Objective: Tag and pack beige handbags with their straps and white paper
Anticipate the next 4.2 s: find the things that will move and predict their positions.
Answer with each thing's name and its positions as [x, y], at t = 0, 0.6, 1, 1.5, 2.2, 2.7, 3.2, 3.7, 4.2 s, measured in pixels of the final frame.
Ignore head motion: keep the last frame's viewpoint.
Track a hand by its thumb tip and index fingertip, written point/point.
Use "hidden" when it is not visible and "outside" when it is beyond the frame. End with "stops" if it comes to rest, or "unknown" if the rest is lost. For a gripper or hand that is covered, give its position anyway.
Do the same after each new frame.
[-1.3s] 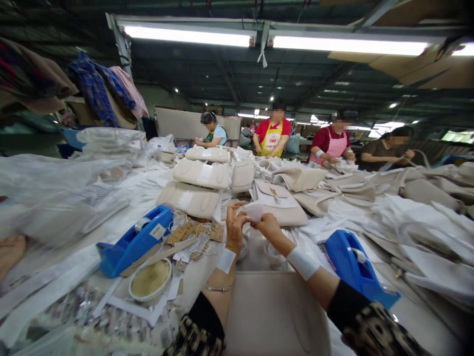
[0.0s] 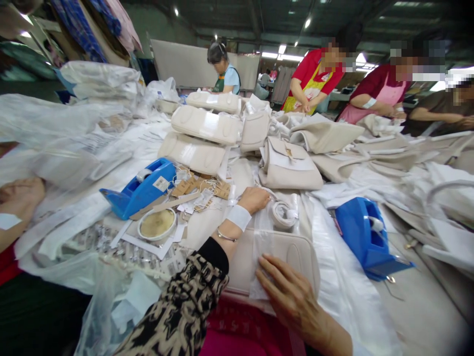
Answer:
beige handbag with coiled straps: [267, 262] [267, 262] [264, 266] [262, 271] [257, 270] [257, 264] [258, 259] [262, 261] [264, 263]
translucent white paper band: [262, 257] [265, 241] [263, 260] [265, 347] [271, 273] [263, 253] [263, 246] [265, 248] [267, 248]
piece of clear tape: hidden hidden hidden hidden hidden hidden hidden [393, 231] [403, 277]
left hand: [270, 199]/[267, 201] [260, 269]/[276, 257] [261, 279]/[274, 261] [264, 291]/[275, 266] [253, 275]/[265, 261] [262, 282]/[267, 250] [257, 270]/[271, 249] stops
right hand: [273, 289]/[256, 275] [272, 295]/[260, 278] [294, 335]/[276, 323] outside [279, 244]/[268, 248] [265, 222]/[264, 228] [371, 211]/[366, 206] [405, 239]/[401, 236] [412, 284]/[397, 282]

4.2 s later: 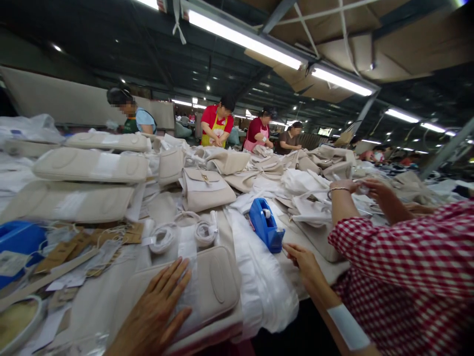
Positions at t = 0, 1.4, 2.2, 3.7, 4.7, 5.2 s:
beige handbag with coiled straps: [185, 295] [183, 299] [184, 297] [177, 306] [201, 287] [205, 269]
translucent white paper band: [188, 277] [188, 287] [180, 291] [167, 308] [179, 288] hidden
piece of clear tape: [282, 244] [187, 250] hidden hidden hidden hidden
left hand: [184, 305]/[194, 274] [185, 318]/[190, 277] [172, 288]/[174, 262] [209, 222]/[210, 222] [221, 272]/[218, 269] [217, 268]/[212, 265]
right hand: [285, 246]/[283, 249] [183, 249]/[184, 243] [207, 248]/[219, 239] [207, 267]/[215, 253] unknown

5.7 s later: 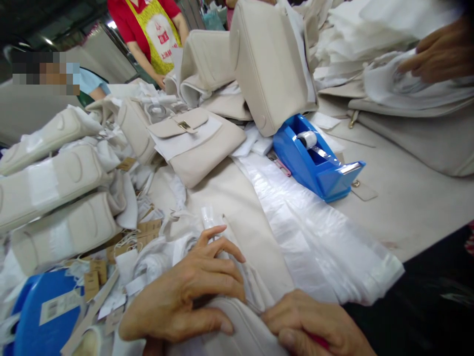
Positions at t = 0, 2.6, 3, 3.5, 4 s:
beige handbag with coiled straps: [218, 331] outside outside outside outside
left hand: [240, 340]/[250, 314] [215, 353]/[197, 349] [236, 332]/[219, 325] [245, 326]/[236, 322] outside

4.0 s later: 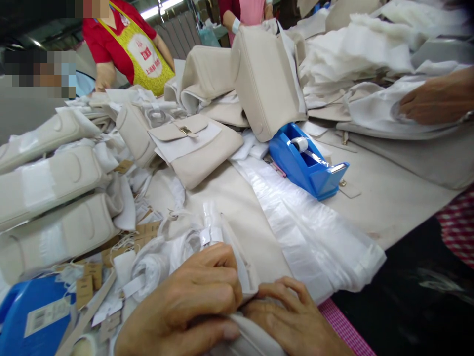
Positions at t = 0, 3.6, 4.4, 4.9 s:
beige handbag with coiled straps: [230, 336] hidden hidden [178, 290]
right hand: [259, 355]/[240, 320] [123, 157]/[122, 150] [122, 146]/[126, 141] [137, 111]/[157, 88]

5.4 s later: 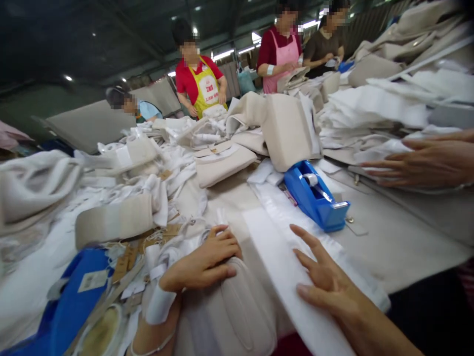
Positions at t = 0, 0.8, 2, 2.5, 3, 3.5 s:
beige handbag with coiled straps: [222, 309] [224, 293] [228, 304] stops
translucent white paper band: [199, 321] hidden [198, 311] [203, 302] [200, 305] [200, 307]
white padding sheet: [293, 282] [274, 285] [272, 282] [254, 266] [253, 262] [251, 266]
left hand: [242, 275]/[243, 272] [250, 276]/[243, 267] [247, 301]/[248, 273] [250, 301]/[246, 268] [246, 295]/[242, 272] [250, 288]/[243, 268]
right hand: [303, 284]/[293, 230] [263, 269]/[242, 237] [295, 301]/[271, 290] [261, 281]/[261, 273] [251, 271]/[260, 270] [263, 290]/[266, 290]

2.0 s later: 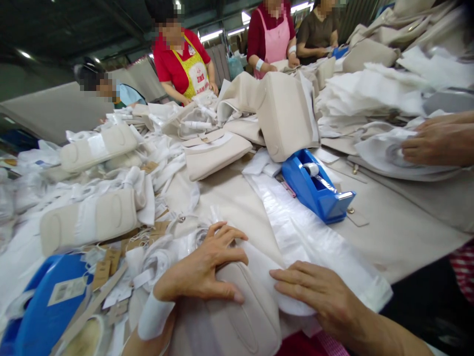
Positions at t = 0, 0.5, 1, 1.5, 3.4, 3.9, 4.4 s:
beige handbag with coiled straps: [226, 311] [226, 310] [226, 311] [225, 312] [220, 299] outside [143, 354]
translucent white paper band: [191, 326] [197, 316] [193, 320] [194, 320] [204, 246] hidden hidden
white padding sheet: [274, 282] [253, 265] [252, 261] [249, 266] hidden hidden hidden
left hand: [249, 309]/[248, 274] [252, 309]/[245, 269] [247, 303]/[241, 274] [253, 296]/[242, 271] [264, 238]/[264, 231] [219, 221]/[229, 209] [65, 308]/[73, 284]
right hand: [299, 300]/[273, 291] [261, 281]/[262, 273] [250, 272]/[261, 270] [264, 292]/[268, 292] unknown

